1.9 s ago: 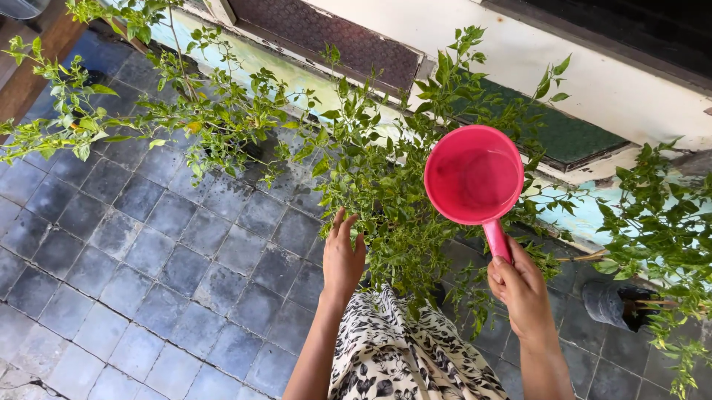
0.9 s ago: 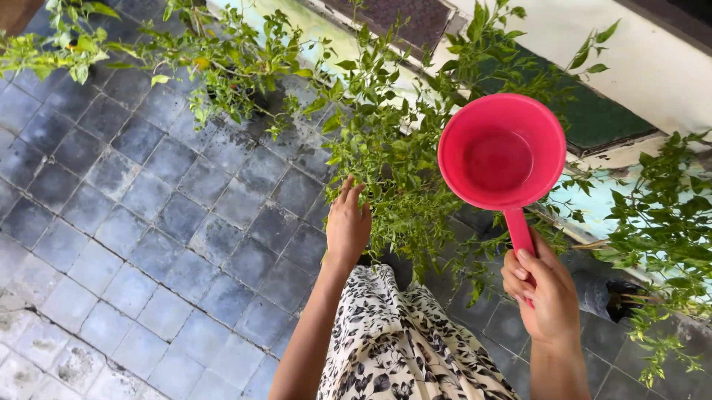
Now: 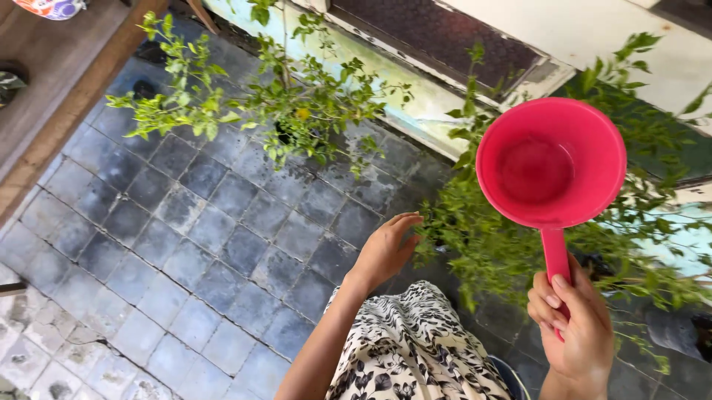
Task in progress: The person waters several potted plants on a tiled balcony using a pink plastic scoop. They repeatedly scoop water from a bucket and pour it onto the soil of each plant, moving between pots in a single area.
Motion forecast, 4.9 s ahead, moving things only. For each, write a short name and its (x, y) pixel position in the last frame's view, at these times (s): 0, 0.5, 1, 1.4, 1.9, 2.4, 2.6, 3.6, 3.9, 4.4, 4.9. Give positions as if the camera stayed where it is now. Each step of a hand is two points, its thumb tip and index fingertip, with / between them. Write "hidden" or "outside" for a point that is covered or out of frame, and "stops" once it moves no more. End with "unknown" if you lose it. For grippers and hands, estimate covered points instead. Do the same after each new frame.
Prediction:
pink plastic water scoop: (551, 171) (450, 148) (379, 85) (345, 61) (307, 67) (291, 70) (290, 72) (289, 64) (290, 62) (287, 66) (299, 70)
left hand: (415, 241)/(420, 220) (328, 214)/(330, 195) (265, 168)/(261, 153) (235, 145)/(229, 133) (247, 138)/(237, 123) (255, 154)/(251, 139) (254, 154)/(250, 139) (259, 154)/(256, 142) (260, 152)/(252, 136) (264, 140)/(257, 136) (258, 122)/(267, 94)
right hand: (558, 282)/(542, 245) (470, 244)/(457, 216) (409, 169)/(396, 141) (374, 134)/(365, 108) (319, 129)/(320, 112) (295, 131)/(296, 115) (294, 131)/(295, 116) (290, 116)/(303, 104) (287, 117)/(299, 103) (290, 123)/(290, 109) (295, 126)/(302, 112)

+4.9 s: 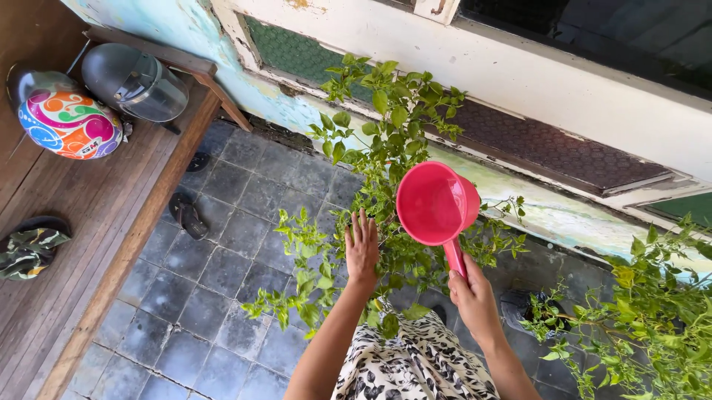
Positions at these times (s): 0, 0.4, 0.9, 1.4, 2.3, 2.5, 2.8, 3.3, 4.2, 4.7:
pink plastic water scoop: (438, 209) (437, 210) (439, 206) (440, 204) (441, 202) (438, 201) (435, 204) (467, 257) outside outside
left hand: (363, 244)/(371, 215) (371, 188)/(357, 180) (358, 167)/(356, 163) (360, 170)/(360, 169) (364, 184)/(359, 178) (372, 211)/(369, 206) (364, 226)/(368, 219) (369, 255)/(375, 245) (477, 320)/(483, 310) (562, 359)/(571, 353)
right hand: (450, 274)/(448, 252) (448, 276)/(449, 249) (452, 272)/(452, 249) (454, 274)/(451, 249) (453, 273)/(452, 245) (447, 271)/(447, 244) (449, 273)/(443, 251) (492, 341)/(476, 312) outside outside

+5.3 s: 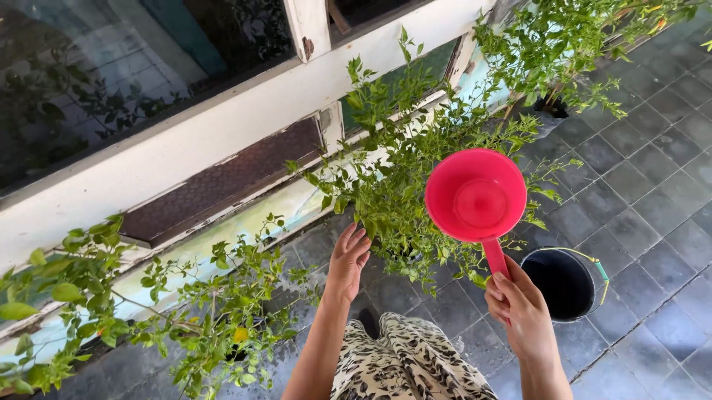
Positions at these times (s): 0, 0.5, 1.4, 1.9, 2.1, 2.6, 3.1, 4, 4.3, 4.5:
pink plastic water scoop: (477, 201) (481, 182) (488, 162) (485, 162) (485, 163) (483, 165) (491, 169) (542, 172) (561, 162) (576, 152)
left hand: (367, 244)/(356, 225) (385, 233)/(374, 214) (390, 231)/(376, 218) (389, 232)/(374, 217) (388, 232)/(371, 217) (389, 230)/(372, 216) (382, 231)/(359, 220) (411, 209)/(375, 202) (438, 198)/(410, 185) (463, 184)/(439, 170)
right hand: (497, 277)/(487, 251) (501, 252)/(493, 228) (508, 227)/(501, 212) (511, 226)/(502, 204) (519, 224)/(505, 204) (511, 229)/(502, 209) (533, 228)/(513, 212) (582, 242)/(559, 221) (602, 232)/(577, 215) (624, 217)/(595, 200)

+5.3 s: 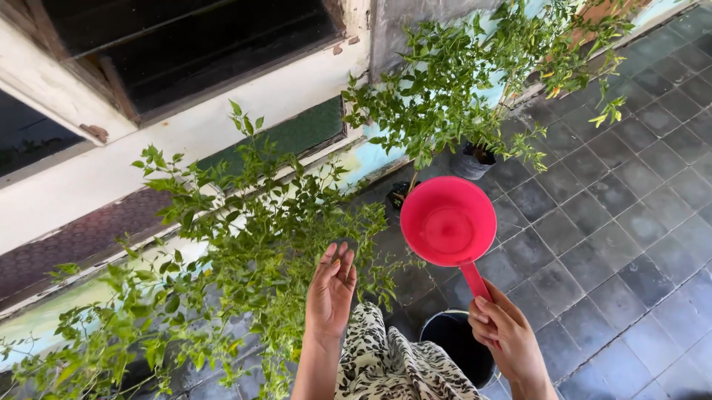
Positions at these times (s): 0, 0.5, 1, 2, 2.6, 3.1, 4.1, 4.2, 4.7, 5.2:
pink plastic water scoop: (451, 227) (449, 194) (444, 173) (447, 126) (438, 125) (434, 125) (435, 124) (435, 123) (435, 122) (454, 124)
left hand: (337, 265)/(334, 248) (331, 231)/(332, 215) (314, 233)/(315, 219) (420, 211)/(411, 198) (421, 219)/(414, 208) (424, 218)/(417, 208) (427, 217)/(419, 207) (427, 218)/(418, 208) (426, 218)/(417, 209) (430, 211)/(418, 202)
right hand: (482, 301)/(466, 276) (476, 271)/(462, 245) (470, 245)/(457, 224) (481, 179)/(467, 164) (472, 174)/(458, 159) (473, 172)/(458, 159) (479, 168)/(462, 156) (481, 167)/(463, 156) (472, 171)/(458, 156) (500, 170)/(484, 162)

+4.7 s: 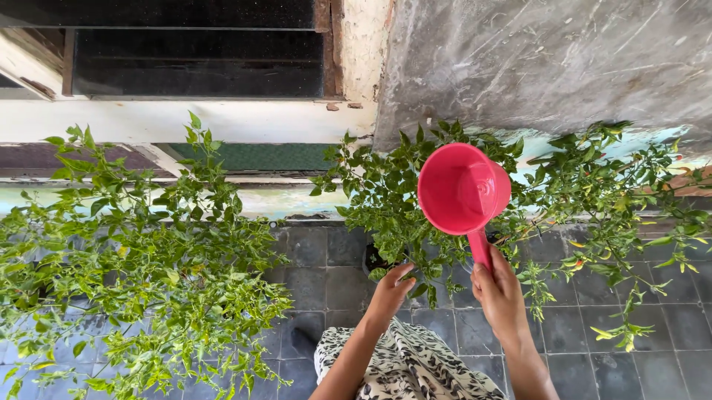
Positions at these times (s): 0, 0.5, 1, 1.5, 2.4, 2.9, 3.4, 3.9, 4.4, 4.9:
pink plastic water scoop: (465, 194) (483, 208) (528, 255) (565, 284) outside outside outside outside outside outside
left hand: (412, 282)/(412, 265) (420, 277)/(417, 258) (437, 284)/(438, 263) (464, 297)/(471, 282) (604, 315)/(603, 301) (629, 298)/(623, 286) (622, 279)/(615, 265) (652, 271)/(636, 259) (659, 269)/(647, 257) (667, 270)/(653, 259)
right hand: (476, 267)/(472, 241) (506, 282)/(494, 264) (533, 340)/(522, 312) (564, 376)/(555, 338) outside outside outside outside outside outside

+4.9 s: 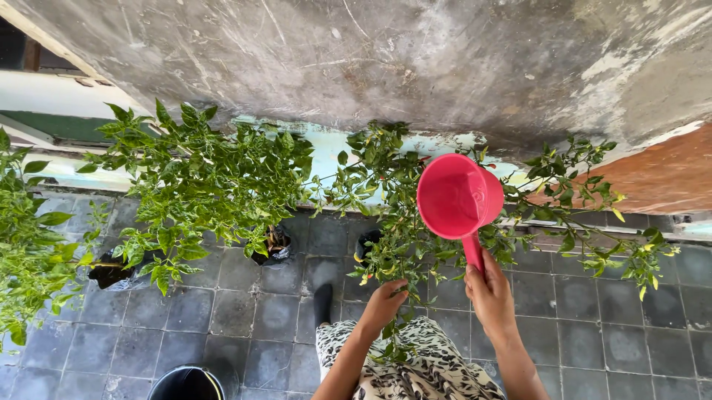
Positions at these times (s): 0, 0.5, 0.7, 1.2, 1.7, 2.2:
pink plastic water scoop: (461, 202) (459, 203) (457, 202) (452, 204) (447, 209) (455, 201)
left hand: (405, 294)/(407, 283) (404, 294)/(406, 281) (405, 293)/(407, 281) (403, 294)/(405, 282) (389, 289)/(392, 276) (391, 292)/(393, 280)

